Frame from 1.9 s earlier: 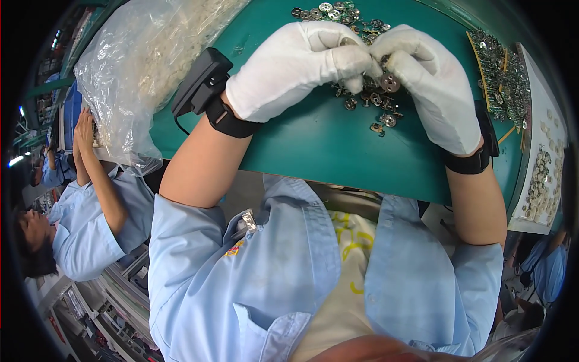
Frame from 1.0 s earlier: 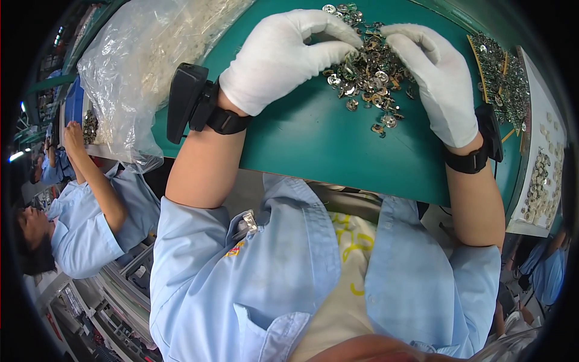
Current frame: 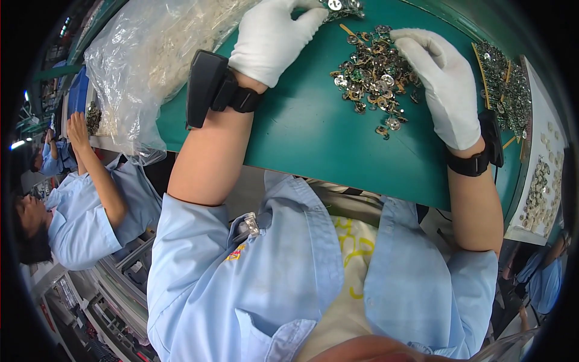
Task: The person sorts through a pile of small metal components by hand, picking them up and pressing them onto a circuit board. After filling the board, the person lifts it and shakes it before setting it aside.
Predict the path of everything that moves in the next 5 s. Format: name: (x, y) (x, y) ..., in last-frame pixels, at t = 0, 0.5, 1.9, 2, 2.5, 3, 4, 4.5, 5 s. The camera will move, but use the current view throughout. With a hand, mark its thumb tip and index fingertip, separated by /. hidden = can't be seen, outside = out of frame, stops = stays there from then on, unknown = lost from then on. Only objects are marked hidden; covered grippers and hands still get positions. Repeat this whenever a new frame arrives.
narrow circuit strip with metal discs: (338, 6) (373, 24) (375, 29) (376, 27) (369, 27) (372, 30) stops
left hand: (324, 15)/(314, 7) (347, 31)/(351, 28) (367, 43)/(370, 37) (358, 39)/(363, 26) (359, 54)/(378, 19) (359, 55)/(352, 50) (358, 49)/(355, 40) (360, 45)/(358, 36) (362, 57)/(367, 41)
right hand: (403, 43)/(395, 37) (399, 40)/(397, 30) (401, 42)/(393, 36) (404, 45)/(397, 34) (390, 44)/(387, 33) (397, 49)/(396, 39) (400, 41)/(392, 49) (395, 48)/(400, 59) (397, 49)/(394, 43)

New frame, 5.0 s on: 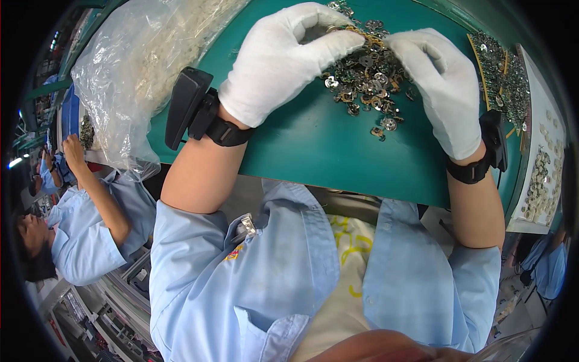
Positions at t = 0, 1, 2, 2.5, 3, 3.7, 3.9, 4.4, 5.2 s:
narrow circuit strip with metal discs: (369, 37) (382, 51) (383, 51) (388, 45) (383, 48) (389, 47) hidden hidden hidden
narrow circuit strip with metal discs: (338, 8) (338, 8) (338, 8) (338, 8) (338, 8) (338, 8) (338, 8) (338, 8) (372, 40)
left hand: (360, 62)/(365, 45) (376, 72)/(371, 71) (377, 66)/(375, 64) (382, 64)/(380, 63) (380, 71)/(374, 63) (376, 63)/(371, 54) (375, 45)/(377, 32) (305, 11)/(296, 2) (354, 32)/(357, 24)
right hand: (395, 51)/(391, 44) (396, 44)/(396, 40) (388, 60)/(396, 53) (397, 54)/(402, 47) (400, 47)/(391, 48) (404, 54)/(395, 47) (412, 44)/(400, 37) (415, 32)/(401, 25) (403, 55)/(392, 40)

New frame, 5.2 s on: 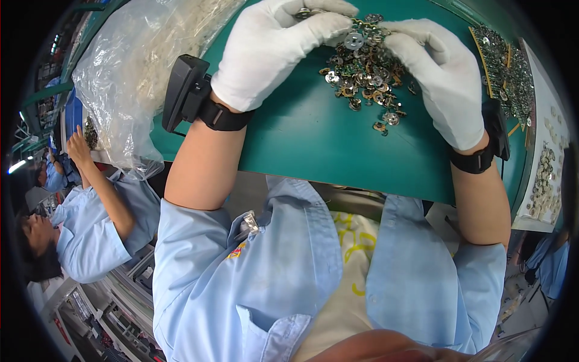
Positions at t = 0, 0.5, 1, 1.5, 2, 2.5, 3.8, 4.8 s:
narrow circuit strip with metal discs: (360, 30) (359, 29) (362, 41) (362, 44) (338, 29) (351, 29) (351, 37) (338, 28)
left hand: (343, 23)/(346, 15) (355, 30)/(360, 22) (368, 55)/(369, 46) (367, 72)/(370, 58) (355, 48)/(350, 33) (357, 43)/(367, 26) (360, 70)/(364, 62) (346, 43)/(348, 33)
right hand: (397, 44)/(385, 30) (394, 40)/(382, 32) (394, 39)/(384, 32) (386, 48)/(371, 41) (387, 41)/(376, 26) (380, 48)/(375, 38) (387, 51)/(373, 53) (376, 40)/(366, 35)

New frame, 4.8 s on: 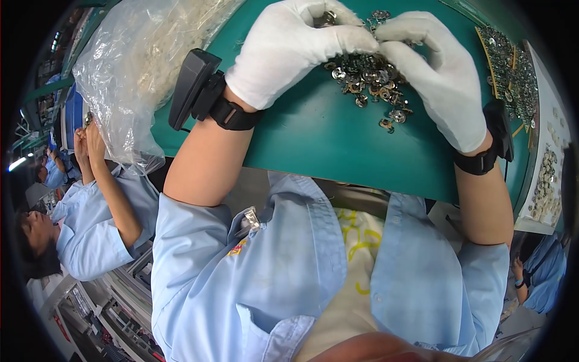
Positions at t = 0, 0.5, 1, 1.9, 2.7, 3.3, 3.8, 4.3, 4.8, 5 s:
narrow circuit strip with metal discs: (360, 27) (371, 32) (385, 41) (381, 50) (384, 35) hidden hidden hidden hidden hidden
thin yellow board edge strip: hidden hidden hidden hidden hidden hidden (340, 15) (340, 15) (336, 6) (335, 3)
left hand: (366, 42)/(367, 32) (369, 41)/(372, 12) (373, 76)/(371, 60) (378, 67)/(384, 50) (378, 52)/(382, 36) (365, 39)/(365, 32) (330, 1)/outside (342, 16)/outside outside outside
right hand: (395, 41)/(384, 35) (389, 47)/(380, 33) (395, 64)/(390, 53) (393, 70)/(395, 70) (402, 52)/(395, 49) (410, 38)/(397, 24) (445, 41)/(430, 20) (406, 8)/outside outside outside

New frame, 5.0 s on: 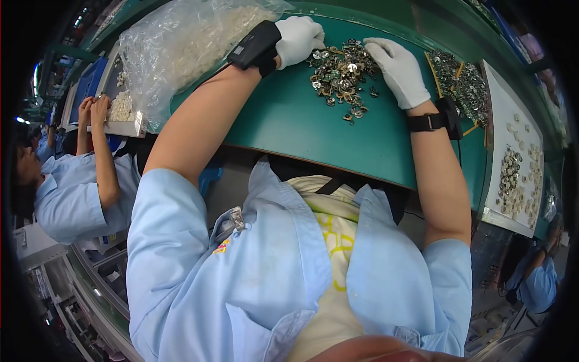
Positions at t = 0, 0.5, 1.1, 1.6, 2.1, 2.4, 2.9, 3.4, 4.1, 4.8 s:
green circuit board panel with metal discs: (459, 85) (459, 85) (459, 85) (459, 85) (459, 85) (459, 85) (459, 85) (459, 85) (459, 90) (490, 94)
thin yellow board edge strip: (328, 52) (328, 49) (332, 48) (338, 44) (320, 43) (306, 40) (363, 56) (504, 132) (491, 131) (477, 130)
left hand: (321, 44)/(317, 36) (317, 44)/(315, 37) (314, 41)/(311, 31) (322, 42)/(315, 36) (294, 42)/(290, 36) (278, 46)/(274, 41) (308, 61)/(304, 52) (368, 51)/(365, 40) unknown
right hand: (369, 46)/(367, 41) (369, 46)/(366, 43) (372, 46)/(367, 44) (372, 48)/(368, 45) (372, 49)/(369, 47) (371, 50)/(368, 47) (373, 43)/(373, 32) (494, 151)/(502, 141) (458, 102)/(478, 87) (498, 115)/(505, 114)

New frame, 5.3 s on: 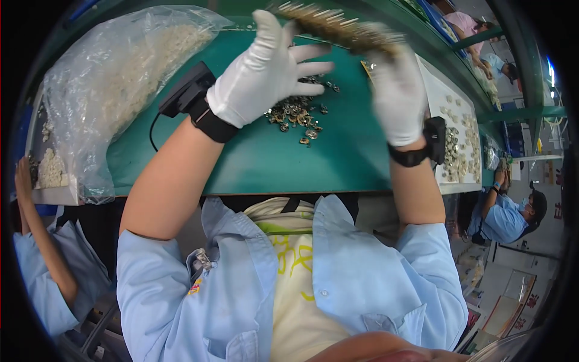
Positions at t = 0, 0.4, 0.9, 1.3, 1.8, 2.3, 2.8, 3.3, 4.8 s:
green circuit board panel with metal discs: (337, 29) (301, 52) (308, 82) (310, 87) (320, 99) (317, 80) (311, 74) (312, 90) (298, 75)
left hand: (294, 19)/(319, 34) (285, 17)/(309, 35) (306, 49)/(324, 74) (309, 56)/(321, 80) (305, 51)/(330, 75) (327, 72)/(323, 69) (326, 71)/(319, 62) (320, 63)/(322, 79) (286, 25)/(308, 44)
right hand: (371, 63)/(371, 43) (369, 43)/(359, 31) (357, 63)/(343, 71) (354, 67)/(344, 75) (331, 80)/(338, 68) (347, 73)/(344, 73) (348, 69)/(333, 67) (352, 80)/(339, 77) (323, 87)/(309, 78)

